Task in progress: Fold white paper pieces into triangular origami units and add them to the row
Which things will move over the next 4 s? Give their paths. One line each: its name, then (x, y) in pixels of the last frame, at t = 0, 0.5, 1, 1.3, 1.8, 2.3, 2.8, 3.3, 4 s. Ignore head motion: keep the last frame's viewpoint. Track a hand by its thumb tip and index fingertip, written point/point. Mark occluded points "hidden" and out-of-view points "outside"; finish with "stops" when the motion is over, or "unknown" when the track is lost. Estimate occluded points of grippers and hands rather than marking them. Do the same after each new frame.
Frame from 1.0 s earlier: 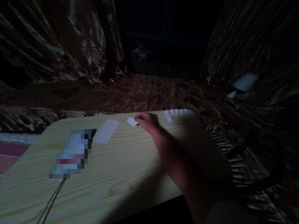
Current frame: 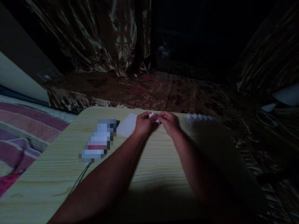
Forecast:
left hand: (158, 116)/(156, 118) (156, 115)/(155, 117) (156, 115)/(156, 117) (156, 116)/(155, 117) (157, 117)/(155, 113) (155, 116)/(151, 112) (154, 114)/(154, 111) (156, 117)/(156, 114) (155, 118)/(155, 115)

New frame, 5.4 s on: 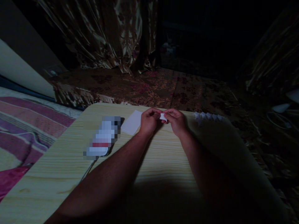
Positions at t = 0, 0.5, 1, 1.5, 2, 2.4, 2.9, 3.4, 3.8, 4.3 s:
left hand: (161, 114)/(162, 113) (163, 113)/(161, 113) (163, 114)/(159, 108) (164, 115)/(159, 107) (164, 113)/(161, 111) stops

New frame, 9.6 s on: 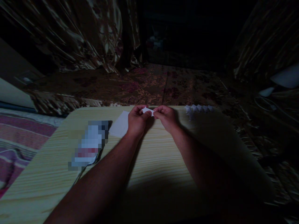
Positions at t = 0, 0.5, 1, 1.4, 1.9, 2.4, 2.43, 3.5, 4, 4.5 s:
left hand: (152, 112)/(147, 107) (152, 111)/(148, 107) (153, 111)/(148, 107) (151, 112)/(148, 107) (152, 112)/(148, 107) (151, 112)/(149, 108) (151, 112)/(149, 108) (152, 113)/(152, 113) (150, 113)/(150, 113) (150, 111)/(149, 111)

